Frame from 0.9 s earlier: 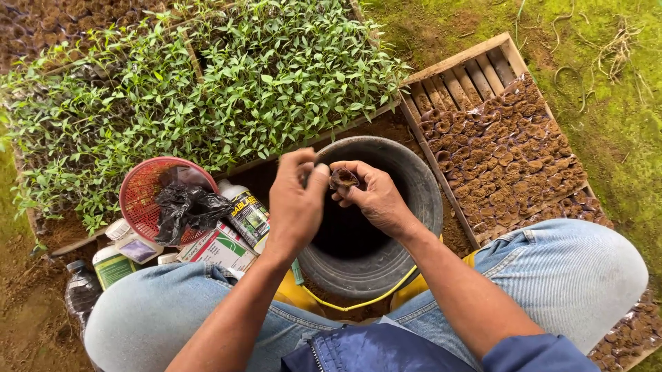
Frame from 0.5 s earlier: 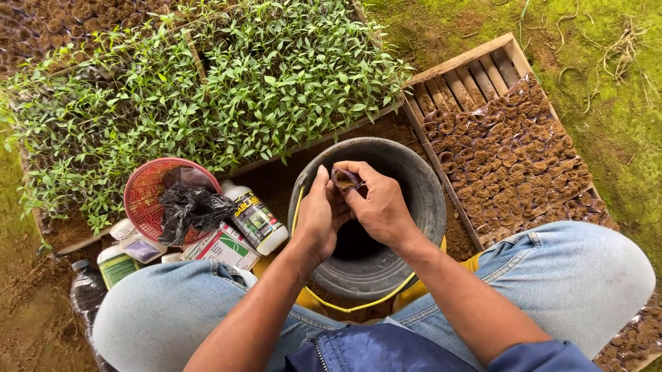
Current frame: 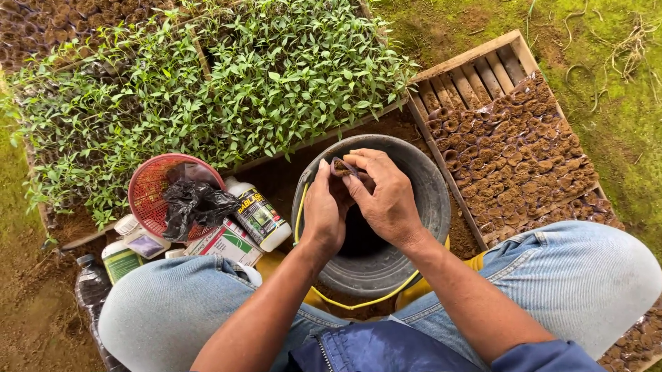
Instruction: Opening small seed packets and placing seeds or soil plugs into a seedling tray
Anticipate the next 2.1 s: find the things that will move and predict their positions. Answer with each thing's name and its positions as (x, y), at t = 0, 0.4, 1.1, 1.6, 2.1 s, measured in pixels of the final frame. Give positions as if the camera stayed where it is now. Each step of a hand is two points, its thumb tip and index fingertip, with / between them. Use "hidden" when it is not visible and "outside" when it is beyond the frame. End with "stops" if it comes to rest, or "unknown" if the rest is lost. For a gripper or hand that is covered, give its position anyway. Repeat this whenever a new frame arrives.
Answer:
small soil-filled plastic seedling bag: (341, 170) (338, 171) (336, 175) (335, 179) (330, 179)
left hand: (325, 158)/(355, 164) (320, 159)/(349, 168) (314, 152)/(350, 167) (314, 153)/(343, 168) (312, 152)/(339, 173)
right hand: (346, 175)/(347, 158) (346, 178)/(344, 154) (341, 180)/(336, 173) (347, 189)/(334, 164) (347, 192)/(328, 161)

